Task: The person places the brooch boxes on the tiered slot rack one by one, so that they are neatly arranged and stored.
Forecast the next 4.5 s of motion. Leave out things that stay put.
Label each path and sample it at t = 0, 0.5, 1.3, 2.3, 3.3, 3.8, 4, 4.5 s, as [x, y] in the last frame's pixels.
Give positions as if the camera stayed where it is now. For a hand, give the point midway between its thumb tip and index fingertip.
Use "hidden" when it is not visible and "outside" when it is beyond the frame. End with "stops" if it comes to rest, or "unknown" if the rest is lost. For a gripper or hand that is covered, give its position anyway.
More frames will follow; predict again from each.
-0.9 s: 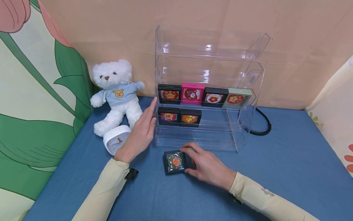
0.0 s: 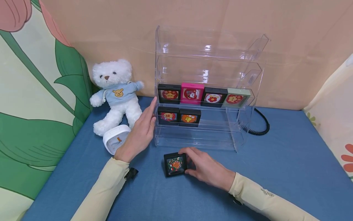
black brooch box with green and orange badge: [175, 165] [176, 166] [179, 162] [203, 136] [214, 117] [212, 117] stops
right hand: [179, 164] [179, 162] [184, 159] [210, 135] [222, 115] [219, 115] [218, 116] [216, 117]

